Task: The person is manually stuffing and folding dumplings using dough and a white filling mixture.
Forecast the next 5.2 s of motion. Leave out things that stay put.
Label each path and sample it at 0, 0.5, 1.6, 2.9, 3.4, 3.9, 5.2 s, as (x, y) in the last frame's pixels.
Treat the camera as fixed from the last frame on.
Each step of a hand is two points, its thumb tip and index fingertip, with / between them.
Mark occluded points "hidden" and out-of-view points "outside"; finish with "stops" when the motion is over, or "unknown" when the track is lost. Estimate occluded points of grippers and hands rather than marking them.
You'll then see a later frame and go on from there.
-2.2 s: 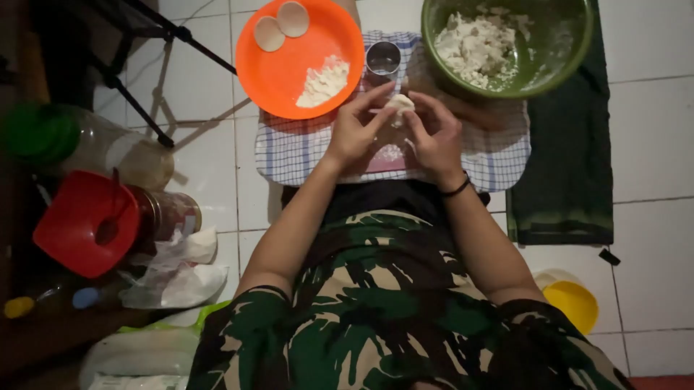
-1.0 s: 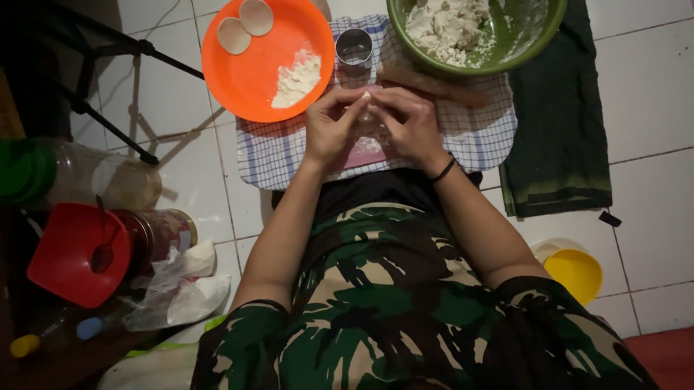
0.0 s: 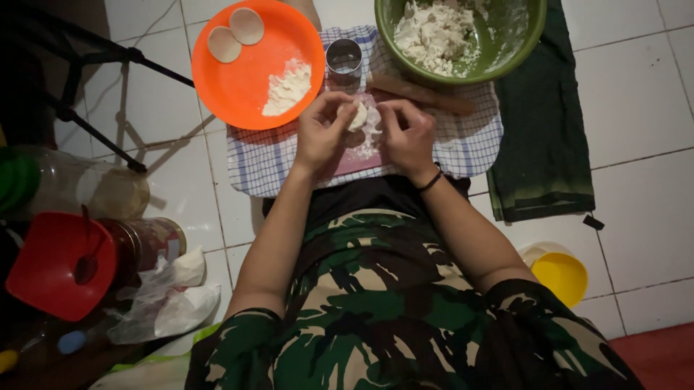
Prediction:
small piece of white dough: (358, 116) (360, 116) (358, 104) (362, 102) (359, 99) (356, 102) (366, 122)
left hand: (353, 106)/(350, 97) (360, 101)/(358, 92) (354, 102)/(355, 83) (353, 100)/(350, 98) (356, 109)/(349, 80) (356, 109)/(353, 89) (361, 120)/(354, 81)
right hand: (378, 106)/(376, 110) (630, 233)/(627, 252) (359, 110)/(362, 91) (361, 113)/(363, 86) (366, 116)/(368, 88) (368, 115)/(364, 95) (358, 141)/(352, 100)

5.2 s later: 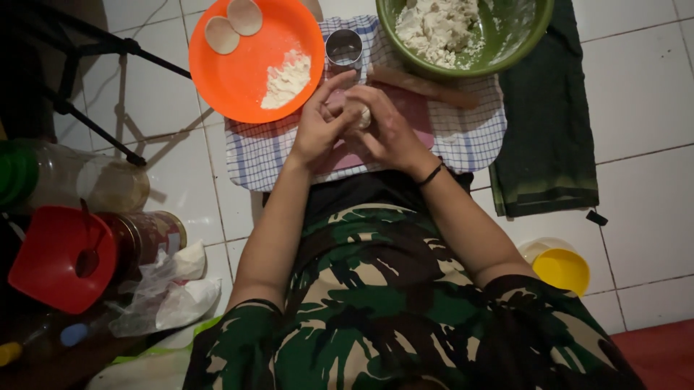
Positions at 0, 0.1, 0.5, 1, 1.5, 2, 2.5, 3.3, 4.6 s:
small piece of white dough: (362, 116) (361, 115) (356, 119) (350, 106) (355, 97) (362, 97) (358, 99) (361, 105) (366, 95)
left hand: (357, 114)/(351, 75) (357, 109)/(351, 73) (359, 107)/(350, 76) (353, 100)/(349, 84) (353, 102)/(352, 86) (358, 106)/(356, 87) (362, 102)/(355, 87) (359, 97)/(354, 92) (359, 109)/(358, 87)
right hand: (354, 135)/(348, 94) (350, 133)/(348, 92) (343, 130)/(343, 97) (343, 123)/(343, 91) (364, 110)/(364, 79) (368, 105)/(368, 87) (363, 100)/(364, 90) (366, 99)/(363, 93) (385, 89)/(383, 67)

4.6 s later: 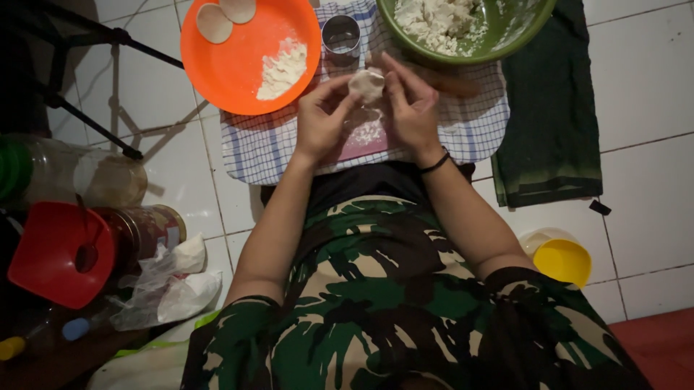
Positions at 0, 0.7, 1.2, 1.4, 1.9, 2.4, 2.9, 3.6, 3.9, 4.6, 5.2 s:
right hand: (385, 79)/(383, 55) (374, 90)/(373, 71) (372, 92)/(375, 69) (371, 91)/(373, 77) (370, 87)/(373, 85) (377, 93)/(372, 84) (370, 93)/(368, 72) (379, 84)/(374, 66) (371, 97)/(369, 86) (374, 86)/(377, 67) (374, 90)/(376, 71)

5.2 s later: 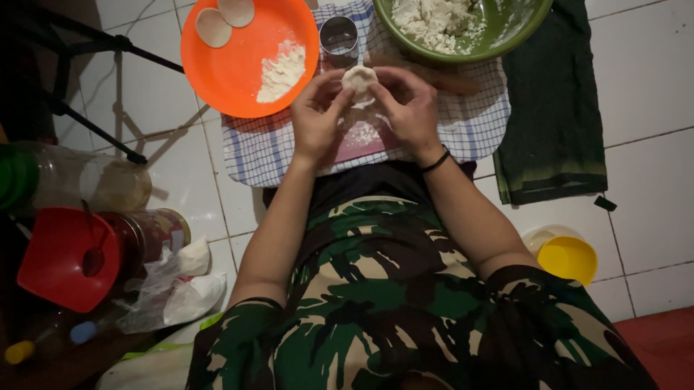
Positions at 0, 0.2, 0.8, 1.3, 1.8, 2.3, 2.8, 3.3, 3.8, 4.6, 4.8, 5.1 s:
small piece of white dough: (359, 82) (361, 81) (358, 82) (351, 80) (347, 82) (345, 75) (342, 73) (343, 73) (345, 76) (344, 75) (343, 81) (341, 83)
left hand: (352, 94)/(345, 73) (362, 102)/(348, 71) (358, 101)/(351, 76) (351, 92)/(348, 75) (348, 94)/(344, 78) (343, 86)/(337, 70) (340, 85)/(331, 71) (343, 86)/(332, 75) (342, 85)/(334, 74) (341, 86)/(329, 64) (348, 94)/(335, 74) (349, 91)/(338, 76)
right hand: (370, 90)/(372, 71) (371, 87)/(376, 69) (368, 90)/(371, 73) (361, 89)/(364, 77) (358, 91)/(362, 89) (354, 92)/(358, 72) (352, 92)/(358, 77) (355, 91)/(354, 82) (359, 90)/(351, 93) (355, 96)/(352, 97) stops

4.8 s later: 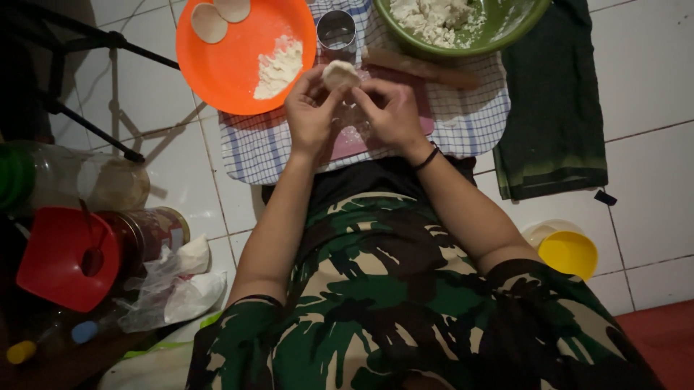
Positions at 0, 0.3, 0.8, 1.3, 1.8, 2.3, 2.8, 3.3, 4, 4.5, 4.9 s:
small piece of white dough: (340, 76) (338, 78) (341, 79) (350, 78) (351, 81) (354, 79) (349, 80) (353, 86) (351, 80) (349, 87) (349, 85)
left hand: (346, 90)/(333, 69) (346, 87)/(336, 71) (349, 89)/(341, 69) (359, 95)/(339, 63) (357, 94)/(333, 60) (352, 85)/(337, 67) (357, 89)/(339, 65) (361, 95)/(343, 65) (353, 97)/(336, 56) (355, 95)/(347, 76) (355, 86)/(338, 61)
right hand: (355, 95)/(352, 93) (353, 95)/(350, 92) (354, 88)/(353, 70) (357, 81)/(360, 71) (360, 82)/(363, 76) (359, 85)/(363, 78) (357, 83)/(360, 71) (364, 81)/(365, 76) (369, 82)/(366, 65) (363, 91)/(361, 77) (358, 86)/(361, 81)

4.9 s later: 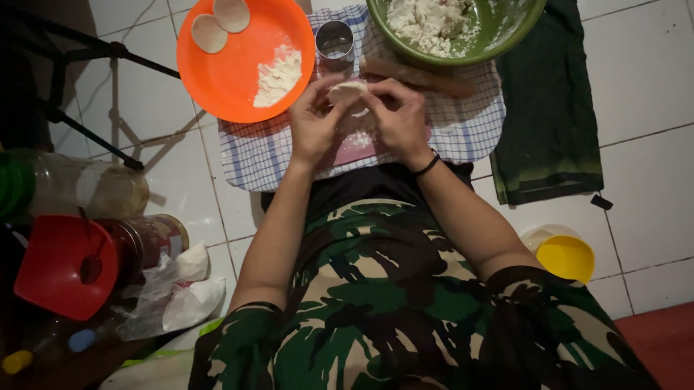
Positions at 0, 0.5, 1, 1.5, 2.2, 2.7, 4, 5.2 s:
small piece of white dough: (348, 94) (348, 87) (350, 100) (345, 95) (353, 100) (348, 93) (354, 94) (360, 86)
left hand: (354, 96)/(337, 72) (349, 95)/(333, 63) (347, 96)/(344, 84) (340, 91)/(334, 82) (351, 92)/(346, 84) (340, 91)/(337, 78) (336, 89)/(340, 79) (346, 95)/(345, 84)
right hand: (357, 95)/(359, 90) (363, 92)/(361, 80) (360, 99)/(357, 94) (357, 96)/(356, 83) (350, 99)/(354, 92) (350, 100)/(352, 78) (356, 96)/(364, 62) (363, 89)/(367, 70)

